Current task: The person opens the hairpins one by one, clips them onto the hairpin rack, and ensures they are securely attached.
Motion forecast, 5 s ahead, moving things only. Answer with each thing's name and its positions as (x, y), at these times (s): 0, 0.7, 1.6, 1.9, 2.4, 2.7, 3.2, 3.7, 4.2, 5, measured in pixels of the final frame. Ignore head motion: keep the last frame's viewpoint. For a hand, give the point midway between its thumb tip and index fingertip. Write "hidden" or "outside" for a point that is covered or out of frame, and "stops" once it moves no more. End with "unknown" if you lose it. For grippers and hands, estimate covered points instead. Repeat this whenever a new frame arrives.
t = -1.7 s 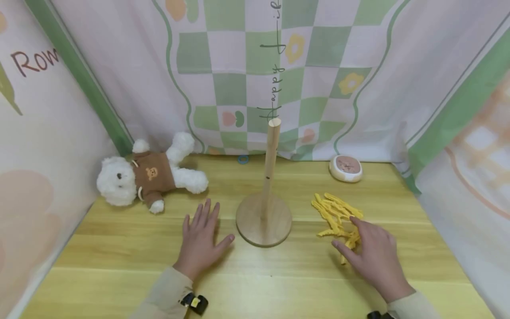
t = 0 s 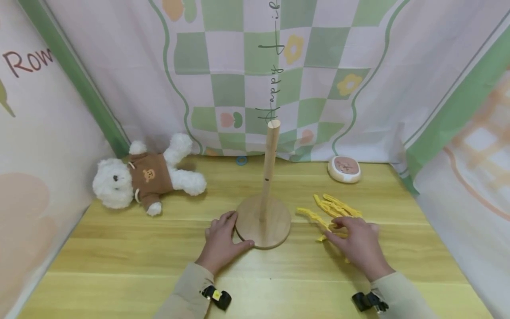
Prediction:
yellow hair clip: (317, 220) (297, 223) (283, 222) (278, 221) (275, 220) (270, 220) stops
right hand: (339, 228) (318, 231) (305, 227) (301, 226) (298, 225) (292, 224) (292, 224) (293, 223) (317, 214) (364, 200)

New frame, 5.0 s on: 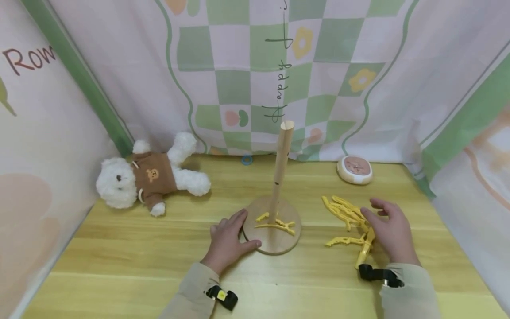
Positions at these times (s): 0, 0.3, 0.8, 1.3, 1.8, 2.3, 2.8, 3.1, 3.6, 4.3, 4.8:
yellow hair clip: (351, 206) (351, 207) (353, 205) (336, 202) (311, 210) (299, 216) (288, 219) (285, 219) (281, 218) (275, 218) (276, 218)
right hand: (377, 203) (379, 211) (377, 213) (358, 210) (336, 217) (323, 224) (311, 227) (309, 226) (305, 225) (299, 223) (303, 221)

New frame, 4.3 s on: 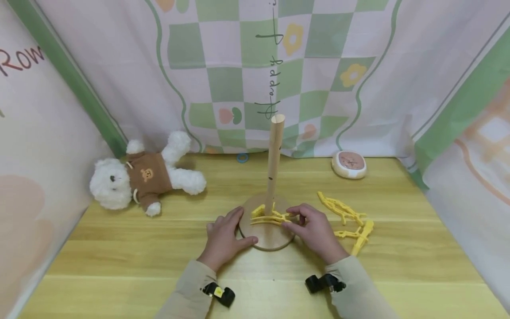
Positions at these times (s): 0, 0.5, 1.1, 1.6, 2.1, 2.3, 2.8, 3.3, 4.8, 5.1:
yellow hair clip: (363, 238) (363, 238) (363, 238) (363, 238) (360, 244) (359, 246) (358, 241) (355, 246) (323, 226) (313, 222)
right hand: (295, 219) (299, 217) (316, 212) (354, 213) (377, 218) (376, 224) (378, 221) (378, 226) (352, 240) (342, 236)

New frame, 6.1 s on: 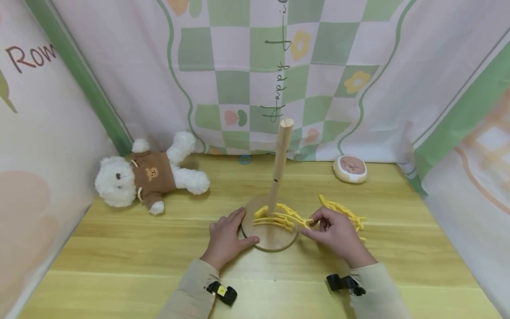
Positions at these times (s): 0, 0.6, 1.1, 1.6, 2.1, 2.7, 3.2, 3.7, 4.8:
yellow hair clip: (290, 214) (282, 212) (279, 211) stops
yellow hair clip: (345, 211) (345, 211) (345, 211) (345, 211) (345, 211) (345, 211) (345, 211) (345, 211) (350, 189)
right hand: (316, 227) (309, 222) (304, 221) (299, 218) (299, 217) (312, 212) (342, 203) (366, 210) (373, 196)

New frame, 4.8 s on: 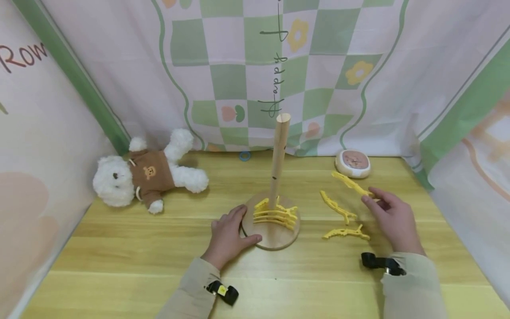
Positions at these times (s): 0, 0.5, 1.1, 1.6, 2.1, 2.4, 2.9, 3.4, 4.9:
yellow hair clip: (352, 185) (317, 195) (298, 202) (288, 204) (281, 203) (274, 204) stops
right hand: (376, 192) (343, 203) (322, 211) (313, 213) (307, 210) (300, 210) (301, 208) (319, 212) (370, 234)

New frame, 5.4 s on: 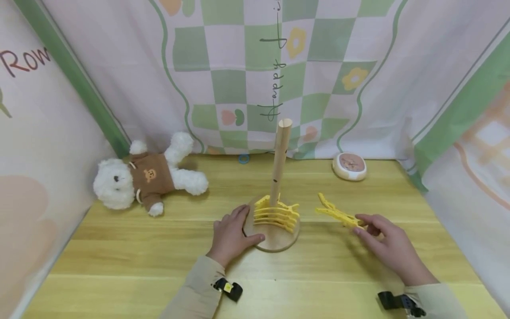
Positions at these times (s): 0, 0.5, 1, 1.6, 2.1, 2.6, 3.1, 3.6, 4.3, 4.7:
yellow hair clip: (339, 216) (325, 207) (303, 205) (290, 202) (281, 201) stops
yellow hair clip: (330, 206) (330, 206) (330, 206) (330, 206) (330, 206) (330, 206) (330, 206) (330, 206) (341, 201) (354, 198)
right hand: (366, 223) (352, 220) (332, 219) (315, 212) (309, 209) (302, 206) (313, 204) (345, 199) (362, 208) (370, 207)

